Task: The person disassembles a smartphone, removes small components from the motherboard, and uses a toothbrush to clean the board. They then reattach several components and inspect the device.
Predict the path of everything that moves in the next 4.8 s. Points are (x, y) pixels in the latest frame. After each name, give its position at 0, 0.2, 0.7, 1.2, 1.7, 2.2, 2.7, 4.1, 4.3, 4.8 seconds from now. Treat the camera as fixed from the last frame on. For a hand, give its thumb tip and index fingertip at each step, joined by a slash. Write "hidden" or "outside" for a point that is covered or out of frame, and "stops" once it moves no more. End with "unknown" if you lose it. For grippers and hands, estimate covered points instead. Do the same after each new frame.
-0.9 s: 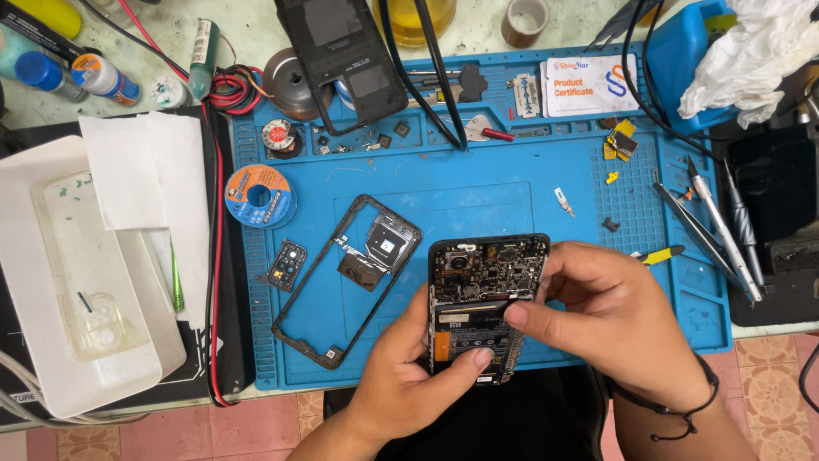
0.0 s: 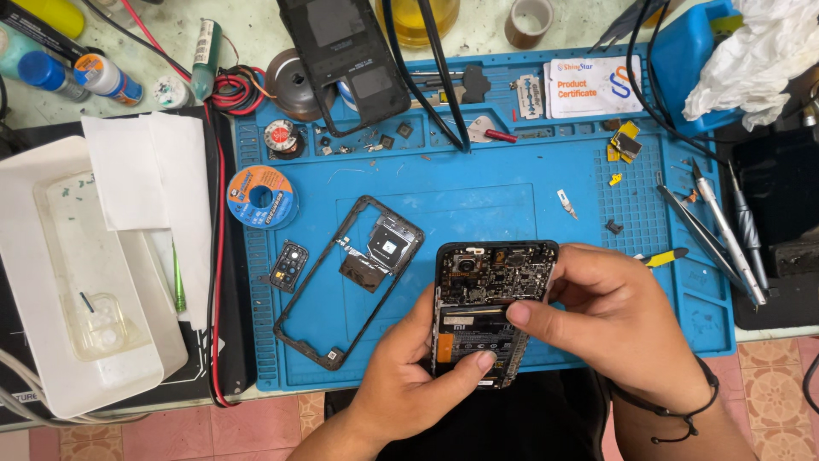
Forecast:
right hand: (519, 313)/(521, 298) (519, 313)/(520, 297) (523, 321)/(521, 298) (515, 317)/(530, 307) (525, 319)/(509, 281) (528, 321)/(510, 279) (529, 315)/(515, 278) (524, 314)/(538, 296) (526, 312)/(541, 294) (529, 311)/(546, 296)

